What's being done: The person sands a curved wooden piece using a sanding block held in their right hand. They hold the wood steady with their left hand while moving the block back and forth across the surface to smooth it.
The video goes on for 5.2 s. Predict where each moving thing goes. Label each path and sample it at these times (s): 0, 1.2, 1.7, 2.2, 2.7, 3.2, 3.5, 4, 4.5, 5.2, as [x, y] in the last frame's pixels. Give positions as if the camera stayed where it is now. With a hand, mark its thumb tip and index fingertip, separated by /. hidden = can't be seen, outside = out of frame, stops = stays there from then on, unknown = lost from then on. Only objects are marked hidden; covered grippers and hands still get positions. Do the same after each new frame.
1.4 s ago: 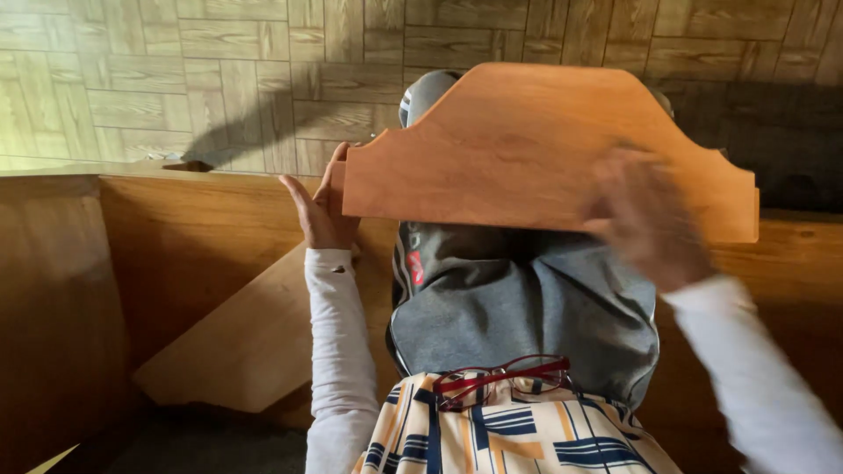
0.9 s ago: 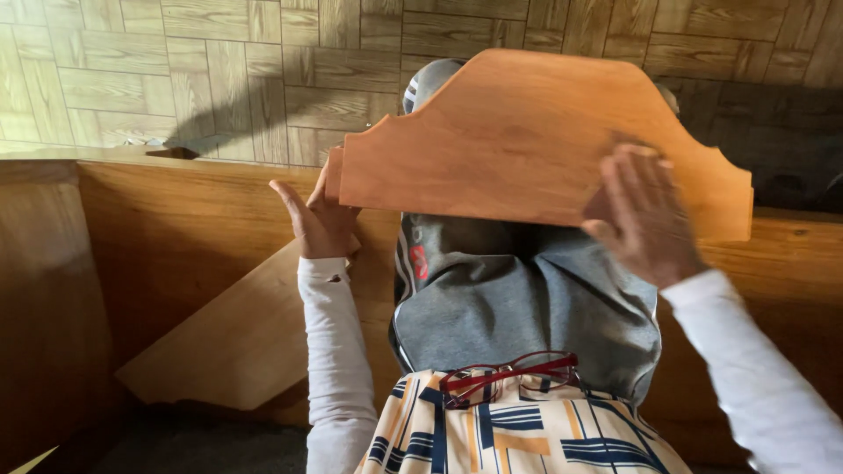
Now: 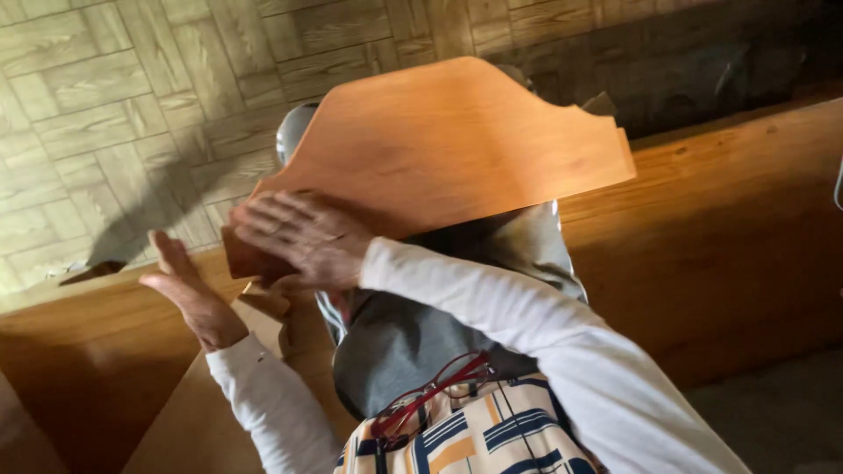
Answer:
curved wooden piece: [424, 161] [422, 159] [419, 161] [425, 155] [422, 151] [415, 156] [410, 150] [417, 156] [408, 154] [416, 156]
dark brown sanding block: [263, 237] [364, 176] [598, 136] [350, 160] [272, 196] [589, 131] [437, 114] hidden hidden [467, 72]
left hand: [161, 274]/[168, 230] [288, 185]/[237, 159] [251, 188]/[221, 165] [187, 205]/[179, 185] [232, 199]/[195, 175] [297, 177]/[271, 151] [279, 165]/[262, 143] [299, 176]/[260, 144] [260, 180]/[216, 141] [305, 175]/[273, 143]
right hand: [273, 293]/[243, 228] [335, 231]/[329, 172] [571, 167]/[594, 113] [343, 208]/[325, 154] [271, 234]/[250, 188] [560, 171]/[587, 115] [404, 159]/[406, 105] [331, 152]/[320, 115] [393, 128]/[402, 73] [433, 85]/[440, 67]

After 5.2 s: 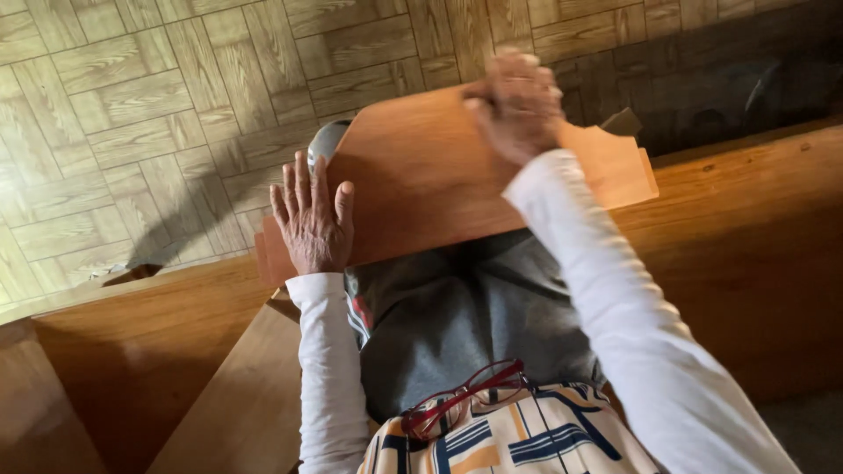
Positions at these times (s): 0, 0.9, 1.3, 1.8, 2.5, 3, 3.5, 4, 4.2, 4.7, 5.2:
dark brown sanding block: [501, 92] [573, 131] [607, 149] [325, 184] hidden hidden [593, 142] [594, 143] [594, 144] [594, 145] [318, 187]
left hand: [347, 188]/[318, 158] [355, 193]/[317, 163] [314, 210]/[267, 186] [247, 213]/[227, 197] [251, 208]/[235, 192] [260, 209]/[242, 197] [271, 213]/[246, 208] [243, 214]/[247, 211] [247, 218]/[242, 214] [245, 216]/[248, 215] [246, 218]/[252, 214]
right hand: [468, 105]/[475, 87] [451, 125]/[442, 93] [578, 178]/[597, 128] [306, 224]/[296, 168] [398, 139]/[414, 91] [323, 165]/[330, 121] [553, 159]/[584, 111] [298, 189]/[289, 148] [336, 188]/[329, 142] [552, 170]/[573, 117] [306, 234]/[289, 177]

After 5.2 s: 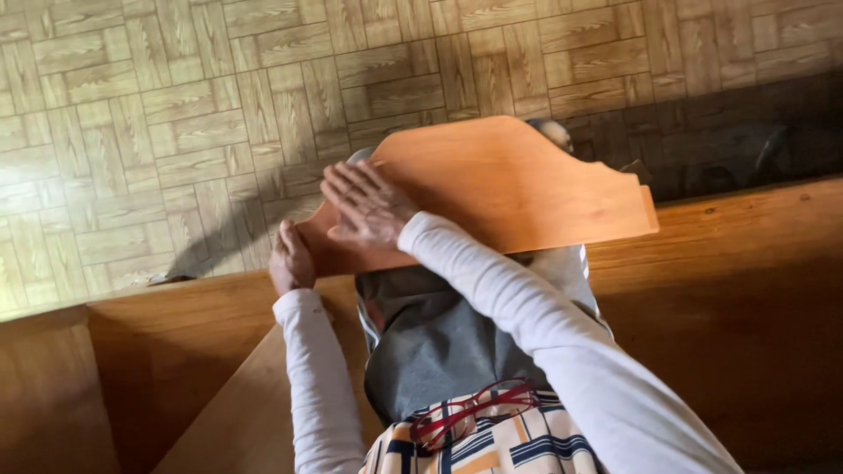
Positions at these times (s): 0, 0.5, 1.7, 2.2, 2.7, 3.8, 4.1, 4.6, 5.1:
curved wooden piece: [468, 195] [476, 199] [483, 207] [481, 199] [486, 196] [474, 197] [476, 198] stops
dark brown sanding block: [349, 198] [603, 189] hidden hidden [328, 228] [326, 248] [325, 254] [358, 259] [392, 263]
left hand: [284, 222]/[288, 222] [297, 221]/[302, 220] [306, 237]/[319, 266] [292, 223]/[320, 247] [270, 245]/[314, 245] [253, 248]/[313, 213] [247, 256]/[305, 217] [251, 254]/[307, 214] [254, 258]/[307, 216]
right hand: [334, 237]/[326, 186] [559, 208]/[580, 159] [496, 234]/[486, 181] [519, 244]/[507, 192] [327, 268]/[293, 221] [386, 280]/[350, 241] [330, 302]/[298, 260] [338, 313]/[309, 275] [393, 306]/[359, 270]

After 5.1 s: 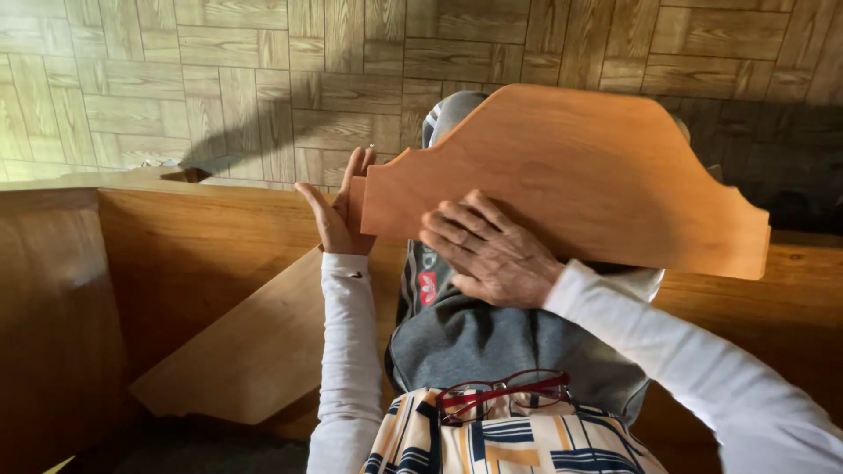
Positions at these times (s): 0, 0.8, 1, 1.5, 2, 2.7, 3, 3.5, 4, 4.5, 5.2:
curved wooden piece: [566, 182] [566, 183] [568, 184] [564, 182] [564, 180] [548, 176] [546, 181] [547, 178] [556, 184] [552, 181] [539, 184]
dark brown sanding block: [456, 237] [554, 236] hidden hidden hidden hidden hidden hidden hidden hidden hidden
left hand: [297, 188]/[360, 150] [329, 174]/[368, 161] [314, 184]/[367, 160] [310, 184]/[365, 162] [318, 176]/[359, 154] [378, 213]/[347, 172] [352, 193]/[333, 158] [296, 192]/[314, 156] [440, 185]/[404, 142] [437, 168]/[403, 125] [408, 138]/[390, 120]
right hand: [445, 283]/[419, 237] [524, 272]/[513, 220] [427, 256]/[412, 200] [461, 283]/[444, 217] [365, 264]/[345, 199] [375, 240]/[361, 176] [447, 231]/[444, 173] [444, 234]/[441, 173] [511, 206]/[520, 163] [626, 183]/[664, 150] [699, 204]/[744, 163]

